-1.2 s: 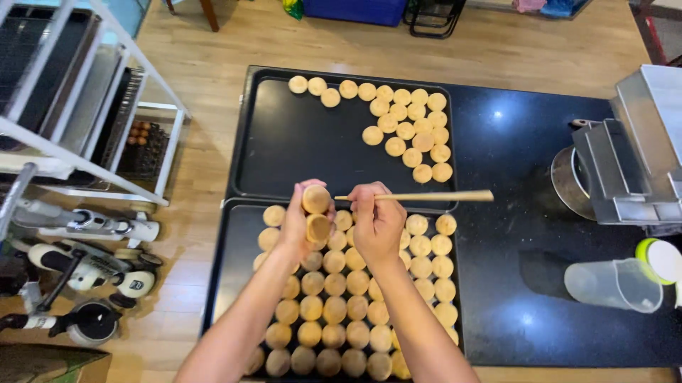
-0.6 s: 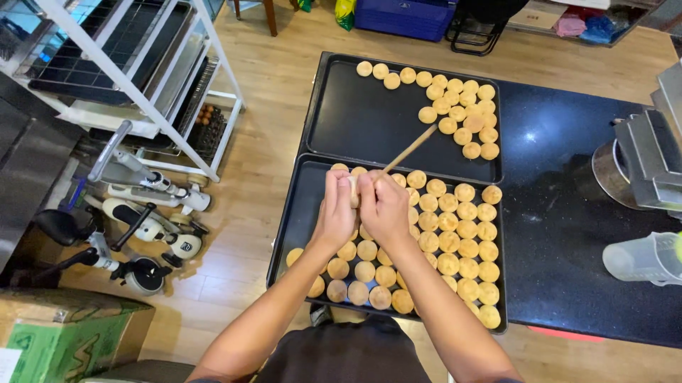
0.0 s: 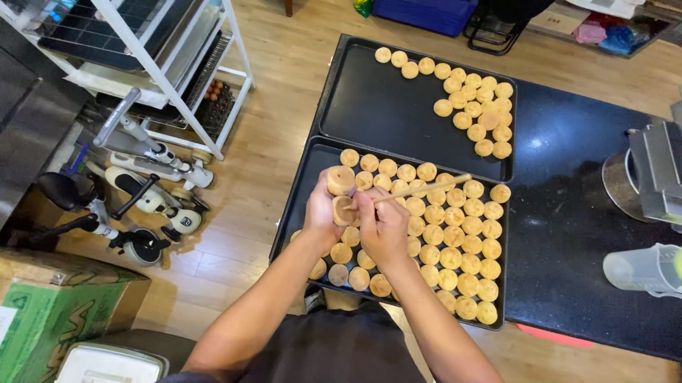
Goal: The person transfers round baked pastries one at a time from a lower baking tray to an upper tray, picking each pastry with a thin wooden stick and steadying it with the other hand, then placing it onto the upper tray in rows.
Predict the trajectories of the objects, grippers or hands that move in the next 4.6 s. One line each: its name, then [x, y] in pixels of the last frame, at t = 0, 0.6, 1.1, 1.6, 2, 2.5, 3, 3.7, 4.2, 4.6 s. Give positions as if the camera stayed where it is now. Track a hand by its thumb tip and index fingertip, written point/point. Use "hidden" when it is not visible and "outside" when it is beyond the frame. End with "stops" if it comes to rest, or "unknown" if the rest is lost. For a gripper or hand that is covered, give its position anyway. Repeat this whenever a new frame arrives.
thin wooden stick: [410, 191] [415, 193] [432, 187] [406, 197] [413, 191] [410, 205] [401, 210] [407, 208] [463, 184] [505, 153]
round golden pastry: [341, 180] [333, 181] [301, 216] [295, 216] stops
round golden pastry: [343, 210] [342, 208] [363, 206] [348, 210] [352, 211] [349, 216] [342, 211] [319, 216] hidden hidden
left hand: [328, 174]/[342, 172] [318, 172]/[333, 173] [314, 211]/[304, 201] [337, 187]/[357, 203] [340, 191]/[357, 206] [340, 194]/[355, 211] [336, 191]/[348, 215] [331, 213]/[313, 210] [358, 171]/[342, 162] [373, 79]/[387, 50]
right hand: [363, 195]/[358, 204] [360, 198]/[350, 207] [389, 192]/[375, 203] [369, 195]/[359, 202] [374, 196]/[362, 209] [364, 204]/[356, 210] [365, 201]/[354, 209] [384, 205]/[372, 214] [435, 174]/[421, 180] [477, 143]/[461, 147]

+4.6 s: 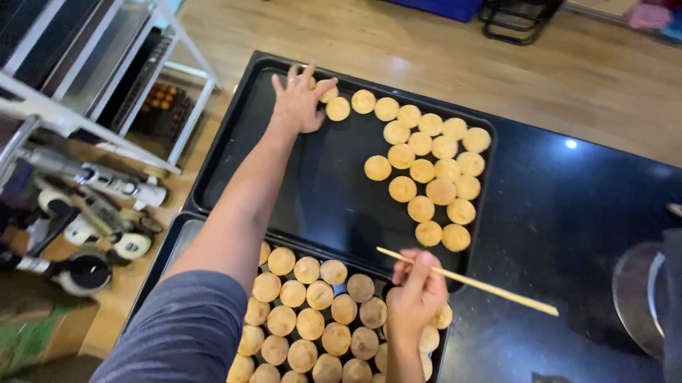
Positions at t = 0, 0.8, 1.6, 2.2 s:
thin wooden stick: [465, 280] [451, 285] [410, 307] outside
round golden pastry: [307, 83] [300, 143] [269, 302] outside
round golden pastry: [327, 91] [300, 119] [275, 273] outside
left hand: [314, 117]/[330, 76] [323, 148]/[307, 110] [266, 238]/[292, 227] [173, 360]/[226, 352]
right hand: [425, 256]/[404, 255] [413, 267]/[392, 271] [349, 286]/[329, 287] outside

